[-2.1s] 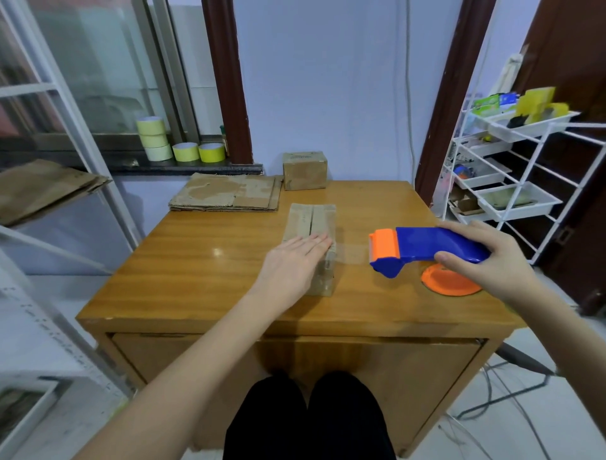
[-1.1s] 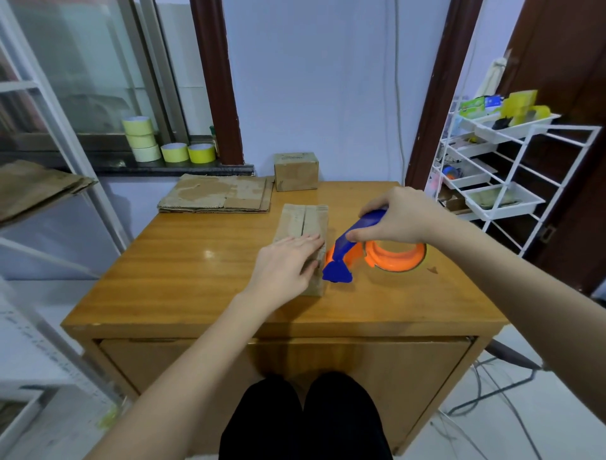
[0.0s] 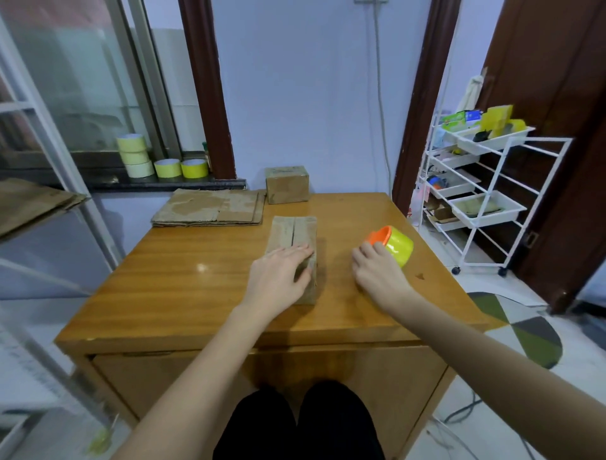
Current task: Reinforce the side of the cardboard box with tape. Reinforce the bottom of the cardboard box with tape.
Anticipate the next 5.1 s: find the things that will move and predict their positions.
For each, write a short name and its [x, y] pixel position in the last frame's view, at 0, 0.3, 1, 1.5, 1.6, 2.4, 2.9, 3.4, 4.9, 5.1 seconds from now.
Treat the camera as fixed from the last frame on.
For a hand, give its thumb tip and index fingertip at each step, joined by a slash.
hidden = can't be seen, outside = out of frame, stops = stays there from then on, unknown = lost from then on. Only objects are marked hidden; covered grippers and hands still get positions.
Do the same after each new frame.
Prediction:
brown cardboard box: [293, 253] [292, 254] [292, 256] [291, 259] [291, 259] [290, 266] stops
blue and orange tape dispenser with yellow roll: [388, 248] [373, 262] [368, 267] stops
left hand: [311, 260]/[314, 239] [310, 260]/[314, 240] [316, 268]/[310, 237] [270, 255]/[265, 243] [270, 256]/[267, 243] [272, 283]/[276, 257] [272, 279]/[275, 256] [278, 266]/[279, 264] [278, 270]/[275, 265] [273, 267]/[272, 268]
right hand: [385, 287]/[378, 281] [360, 297]/[363, 290] [332, 280]/[323, 251] [313, 254]/[314, 241] [311, 255]/[310, 243] [308, 276]/[299, 261] [304, 276]/[298, 259] [303, 264]/[297, 261] [308, 265]/[297, 261] [311, 263]/[298, 261]

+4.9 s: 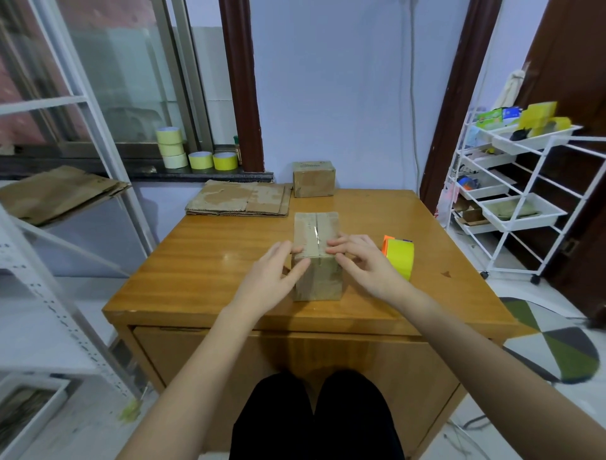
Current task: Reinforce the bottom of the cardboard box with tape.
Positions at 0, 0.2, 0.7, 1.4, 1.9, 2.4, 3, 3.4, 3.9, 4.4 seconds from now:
brown cardboard box: [317, 254] [318, 254] [312, 252] [309, 264] [327, 257] [334, 252] stops
blue and orange tape dispenser with yellow roll: [399, 258] [399, 258] [399, 258] [399, 258] [399, 258] [399, 258] [399, 258] [407, 259] [418, 263] [435, 258]
left hand: [306, 257]/[302, 253] [300, 255]/[299, 256] [330, 262]/[320, 247] [270, 269]/[275, 254] [283, 236]/[305, 208] [315, 223]/[315, 203] [340, 257]/[339, 233] [394, 300]/[383, 264] [396, 300]/[381, 259] [419, 262]/[394, 230]
right hand: [335, 255]/[324, 251] [337, 253]/[324, 250] [336, 212]/[324, 215] [329, 226]/[333, 241] [345, 239]/[354, 242] [347, 250]/[351, 240] [412, 257]/[410, 241] [394, 293]/[399, 271] [417, 292]/[402, 286] [421, 287]/[421, 258]

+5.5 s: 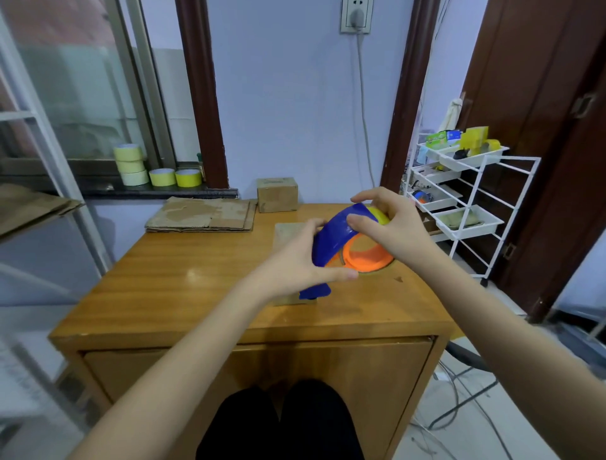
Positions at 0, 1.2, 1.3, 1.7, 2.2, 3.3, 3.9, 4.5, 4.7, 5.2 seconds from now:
blue and orange tape dispenser with yellow roll: [347, 247] [334, 260] [330, 258] [327, 251] [327, 252] [329, 249] [372, 255] [362, 244] stops
left hand: [362, 272]/[333, 223] [339, 286]/[326, 218] [322, 260]/[309, 215] [287, 243]/[298, 251] [288, 245]/[294, 248] [283, 238]/[284, 245] [257, 242]/[256, 254] [267, 240]/[260, 253] [268, 239]/[261, 254] [271, 245]/[267, 260]
right hand: [346, 217]/[349, 201] [319, 265]/[317, 233] [326, 273]/[322, 232] [331, 266]/[327, 226] [329, 268]/[328, 225] [332, 264]/[328, 218] [376, 267]/[365, 228] [354, 248]/[352, 221] [357, 246]/[350, 220] [353, 249]/[347, 228]

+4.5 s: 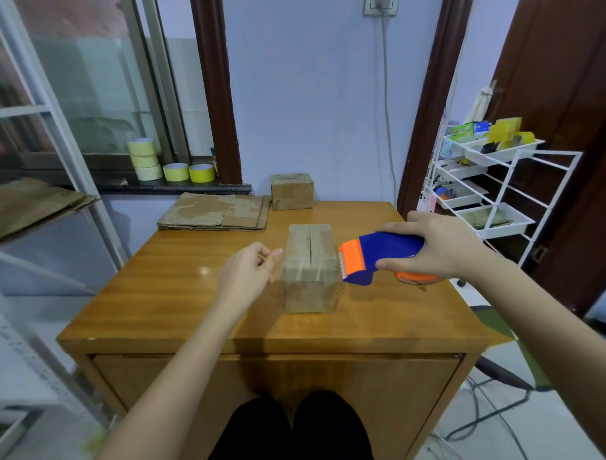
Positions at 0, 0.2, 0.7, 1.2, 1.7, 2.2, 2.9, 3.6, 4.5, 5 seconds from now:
brown cardboard box: [311, 267] [311, 267] [311, 267] [311, 267] [311, 267] [299, 264] stops
blue and orange tape dispenser with yellow roll: [388, 258] [389, 255] [387, 259] [385, 261] [384, 263] [370, 262] [398, 264] [363, 261] [389, 253] [389, 252]
left hand: [280, 245]/[273, 259] [281, 244]/[274, 259] [285, 250]/[280, 265] [282, 251]/[286, 266] [273, 277]/[271, 260] [300, 276]/[296, 235] [279, 298]/[285, 266] [299, 277]/[299, 241] [297, 287]/[288, 260] [301, 274]/[297, 248]
right hand: [377, 260]/[374, 226] [381, 258]/[372, 225] [376, 260]/[368, 234] [374, 261]/[366, 236] [369, 261]/[367, 236] [355, 259]/[355, 236] [394, 263]/[386, 238] [329, 264]/[341, 245] [371, 220]/[382, 235] [377, 269]/[368, 262]

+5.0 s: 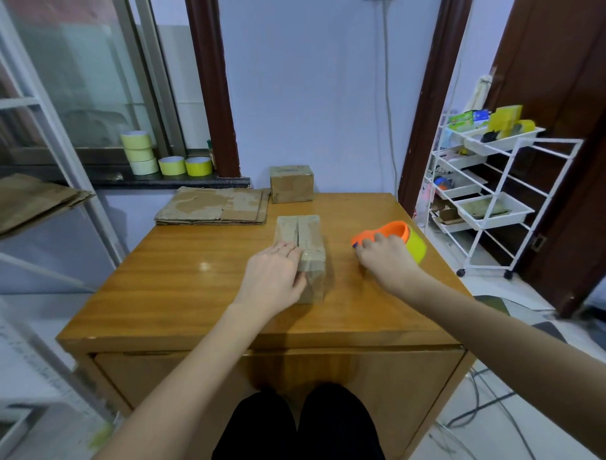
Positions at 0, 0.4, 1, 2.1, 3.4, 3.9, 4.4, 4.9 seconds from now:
brown cardboard box: [300, 256] [301, 256] [301, 256] [296, 274] stops
blue and orange tape dispenser with yellow roll: [394, 244] [380, 262] [382, 260] [379, 266] stops
left hand: [304, 268]/[300, 242] [299, 282]/[293, 255] [302, 266]/[301, 240] [255, 286]/[265, 250] [274, 272]/[286, 268] [282, 280]/[275, 272] [294, 279]/[278, 265] [274, 277]/[282, 266]
right hand: [382, 262]/[372, 255] [360, 280]/[360, 278] [339, 274]/[346, 270] [332, 287]/[313, 263] [314, 267]/[310, 269] [311, 277]/[318, 270] [303, 283]/[314, 269] [318, 281]/[311, 268]

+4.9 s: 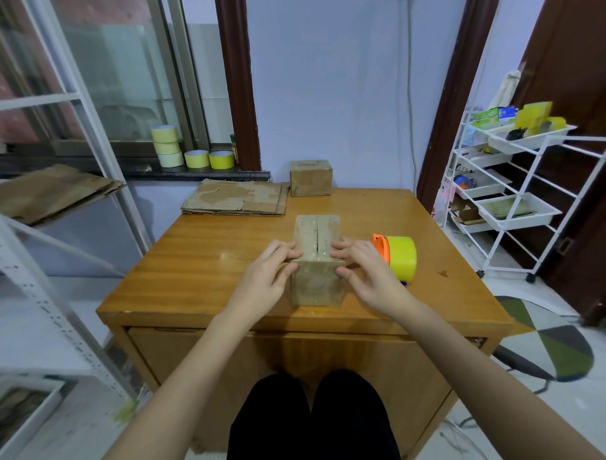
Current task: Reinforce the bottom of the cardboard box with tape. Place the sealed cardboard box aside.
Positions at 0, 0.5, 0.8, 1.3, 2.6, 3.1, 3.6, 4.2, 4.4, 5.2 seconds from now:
brown cardboard box: [317, 259] [317, 260] [317, 260] [320, 258] [307, 245] [351, 174] [376, 186] [359, 177] [356, 176] [351, 174]
left hand: [295, 262]/[302, 253] [305, 263]/[302, 259] [294, 261]/[304, 254] [309, 253]/[297, 237] [278, 217]/[263, 212] [326, 160]/[319, 156] [359, 181]/[348, 173] [341, 168]/[335, 158] [341, 173]/[329, 158] [294, 158]/[297, 158]
right hand: [337, 268]/[330, 255] [331, 264]/[329, 257] [342, 262]/[329, 253] [341, 253]/[340, 244] [336, 226]/[346, 225] [386, 153]/[385, 158] [399, 171]/[403, 174] [379, 165]/[386, 161] [369, 173]/[379, 165] [363, 173]/[386, 160]

